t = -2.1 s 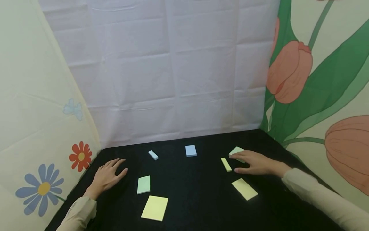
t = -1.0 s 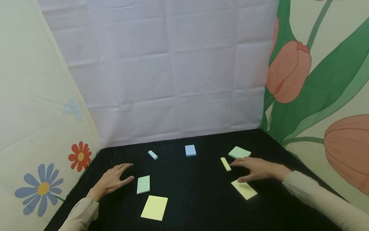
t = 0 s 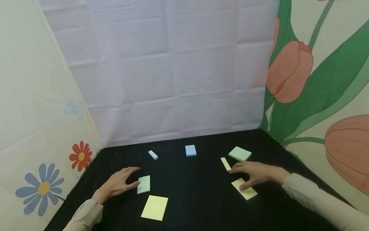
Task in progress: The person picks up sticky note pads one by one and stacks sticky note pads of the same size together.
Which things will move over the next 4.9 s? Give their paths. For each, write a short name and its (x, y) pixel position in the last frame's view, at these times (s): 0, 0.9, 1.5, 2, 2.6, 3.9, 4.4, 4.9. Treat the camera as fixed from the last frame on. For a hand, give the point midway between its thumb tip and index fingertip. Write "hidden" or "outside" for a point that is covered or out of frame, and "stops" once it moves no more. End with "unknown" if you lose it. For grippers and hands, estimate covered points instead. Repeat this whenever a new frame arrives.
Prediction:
left hand: (146, 176) (150, 179) (151, 181) (150, 182) (151, 184) stops
right hand: (243, 180) (246, 186) stops

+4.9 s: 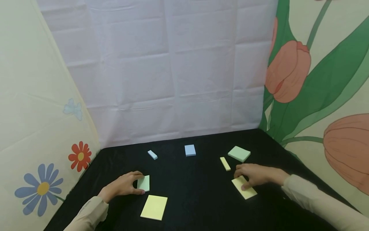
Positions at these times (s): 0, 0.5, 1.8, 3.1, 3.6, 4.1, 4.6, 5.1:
yellow rectangular sticky note pad: (244, 188) (245, 187) (243, 187) (231, 187) (225, 187) (218, 187) (211, 187) (205, 187)
right hand: (246, 185) (245, 179) (244, 177) (233, 178) (228, 179) (222, 178) (215, 178) (209, 178)

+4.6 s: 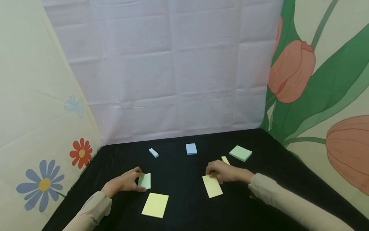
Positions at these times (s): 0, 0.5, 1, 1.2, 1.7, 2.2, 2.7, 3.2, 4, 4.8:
yellow rectangular sticky note pad: (212, 186) (206, 186) (200, 185) (198, 184) (193, 183) (188, 179) (183, 180) (179, 180) stops
right hand: (216, 178) (210, 177) (204, 176) (203, 176) (199, 174) (194, 172) (189, 173) (186, 173) (183, 172) (182, 175)

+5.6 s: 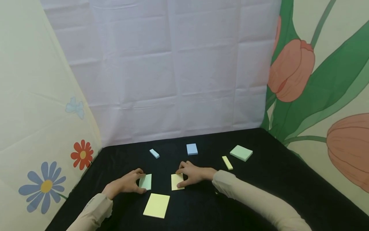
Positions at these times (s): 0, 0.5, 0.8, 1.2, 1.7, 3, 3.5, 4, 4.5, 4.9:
left hand: (154, 184) (154, 184) (154, 183) (154, 183) (155, 182) (155, 180) (152, 174) (153, 172) (156, 171) (158, 170)

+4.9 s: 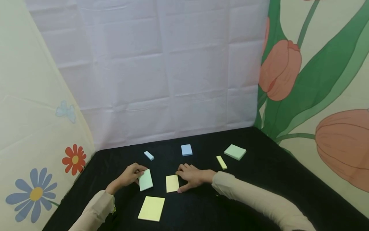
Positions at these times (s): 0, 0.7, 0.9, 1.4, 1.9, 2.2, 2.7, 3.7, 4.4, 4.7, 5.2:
green rectangular sticky note pad: (145, 180) (153, 177) (156, 177) (163, 177) (168, 179) (169, 180) (172, 181) stops
left hand: (153, 172) (160, 170) (163, 169) (171, 170) (176, 171) (177, 172) (179, 173) (180, 174) (180, 175) (179, 177) (177, 183)

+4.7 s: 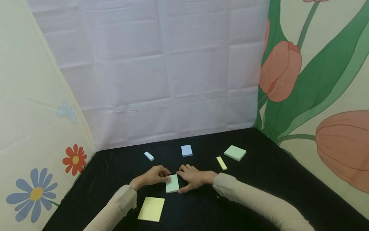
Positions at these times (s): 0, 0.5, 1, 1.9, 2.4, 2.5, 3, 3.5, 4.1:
left hand: (179, 177) (177, 183) stops
right hand: (185, 183) (185, 183) (185, 183) (185, 182) (187, 178) (187, 178) (188, 171) (187, 160) (189, 153)

